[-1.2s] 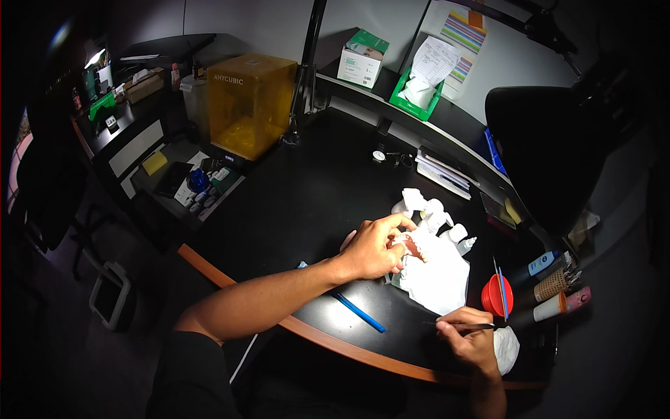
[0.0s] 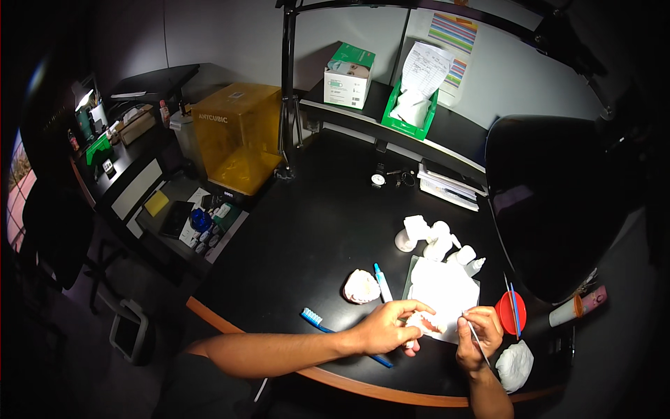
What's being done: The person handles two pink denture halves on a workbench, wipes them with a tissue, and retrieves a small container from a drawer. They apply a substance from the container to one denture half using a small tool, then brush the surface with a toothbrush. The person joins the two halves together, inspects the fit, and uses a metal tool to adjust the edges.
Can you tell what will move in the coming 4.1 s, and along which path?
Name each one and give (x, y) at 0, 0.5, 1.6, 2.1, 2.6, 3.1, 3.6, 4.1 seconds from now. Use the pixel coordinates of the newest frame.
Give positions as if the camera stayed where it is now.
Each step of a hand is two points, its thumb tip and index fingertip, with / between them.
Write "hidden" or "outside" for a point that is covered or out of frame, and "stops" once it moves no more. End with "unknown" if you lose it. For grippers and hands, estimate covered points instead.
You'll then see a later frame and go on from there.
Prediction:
horseshoe-shaped pink denture half: (425, 324) (422, 308) (430, 322) (418, 317) (418, 320) stops
thin metal dental tool: (476, 339) (477, 345) (469, 357) (462, 363) stops
left hand: (421, 332)/(434, 314) (422, 330)/(432, 291) (422, 344)/(436, 303) (414, 350)/(432, 308) (415, 350)/(429, 311) (414, 353)/(429, 311) (412, 350)/(424, 311) (411, 348)/(431, 310)
right hand: (460, 321)/(465, 317) (460, 322)/(465, 317) (451, 340)/(456, 336) (443, 345)/(450, 343) (439, 343)/(448, 343) (438, 342)/(444, 343) (434, 350)/(441, 349) (442, 343)/(449, 342)

